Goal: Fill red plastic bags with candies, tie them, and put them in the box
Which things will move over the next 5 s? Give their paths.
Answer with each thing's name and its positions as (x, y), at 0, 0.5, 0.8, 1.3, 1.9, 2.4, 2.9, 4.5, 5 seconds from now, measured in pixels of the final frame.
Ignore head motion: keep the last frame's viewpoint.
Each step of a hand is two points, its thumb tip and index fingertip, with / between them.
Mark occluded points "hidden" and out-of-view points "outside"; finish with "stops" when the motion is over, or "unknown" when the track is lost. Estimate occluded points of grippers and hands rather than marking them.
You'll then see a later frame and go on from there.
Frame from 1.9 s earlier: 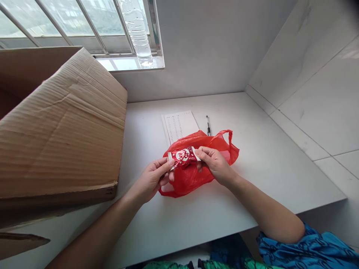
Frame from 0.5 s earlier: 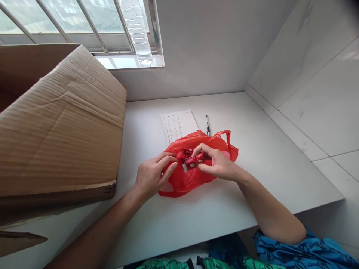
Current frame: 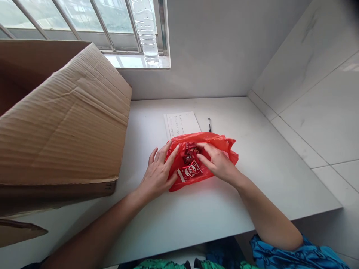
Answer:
red candy packet with four white circles: (192, 150) (192, 144) (188, 150) (183, 158) (185, 159) (186, 158) (185, 158) (184, 162) (184, 162)
dark red candy packet with white label: hidden hidden hidden hidden hidden hidden hidden (206, 152) (197, 155)
left hand: (174, 169)/(181, 147) (171, 170)/(182, 146) (175, 165)/(179, 145) (176, 163)/(179, 155) (178, 164)/(182, 155) (178, 165)/(183, 154) (177, 164)/(182, 153) (175, 162)/(180, 156) (175, 163)/(181, 156)
right hand: (199, 156)/(194, 147) (197, 149)/(195, 144) (198, 148)/(195, 145) (195, 154)/(190, 151) (191, 155)/(190, 161) (194, 149)/(189, 156) (197, 149)/(186, 153) (206, 145)/(202, 144) (195, 158)/(191, 147)

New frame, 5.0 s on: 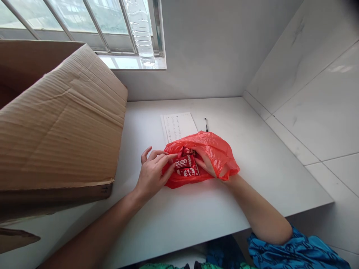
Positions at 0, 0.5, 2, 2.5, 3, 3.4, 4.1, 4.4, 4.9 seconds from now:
dark red candy packet with white label: (194, 156) (184, 159) (184, 164) (184, 164) (182, 164) (182, 163) (181, 160) (179, 165) (180, 170)
left hand: (172, 164)/(178, 157) (173, 164)/(175, 161) (172, 163)/(170, 171) (170, 164)/(170, 172) (171, 164)/(168, 172) (169, 165)/(167, 172) (166, 163)/(169, 158) (169, 161)/(168, 167) (173, 166)/(172, 169)
right hand: (192, 158)/(188, 148) (188, 160)/(185, 159) (189, 156)/(189, 146) unknown

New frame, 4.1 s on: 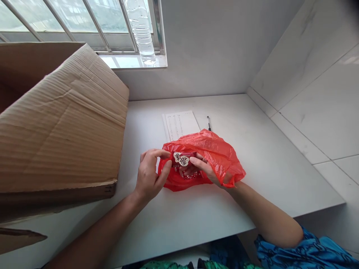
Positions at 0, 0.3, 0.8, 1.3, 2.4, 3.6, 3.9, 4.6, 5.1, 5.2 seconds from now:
red plastic bag: (202, 158) (201, 159) (201, 158) (201, 158) hidden (199, 146) (192, 153) (191, 156) (188, 161) (188, 161)
dark red candy packet with white label: (183, 160) (182, 165) (183, 170) (182, 174) hidden hidden hidden hidden hidden hidden
left hand: (168, 162)/(171, 158) (171, 161)/(170, 167) (175, 165)/(174, 169) (177, 167)/(176, 171) (163, 162)/(158, 152) unknown
right hand: (191, 159)/(186, 164) (191, 161)/(187, 166) (187, 170)/(183, 165) (187, 173)/(186, 173) unknown

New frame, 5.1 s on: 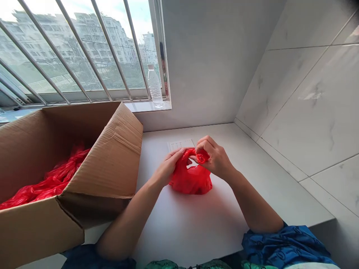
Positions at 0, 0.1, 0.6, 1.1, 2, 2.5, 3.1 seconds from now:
red plastic bag: (191, 176) (191, 176) (188, 180) (190, 182) stops
left hand: (185, 148)/(194, 150) (184, 149)/(191, 149) (161, 164)/(157, 156) (186, 179)/(188, 170) (186, 183)/(187, 170) (186, 184)/(187, 174) (186, 184)/(188, 175)
right hand: (194, 155)/(197, 155) (199, 158)/(200, 158) (234, 189)/(231, 187) (186, 187)/(187, 160) (186, 189)/(186, 166) (186, 189)/(185, 168) (186, 189)/(185, 169)

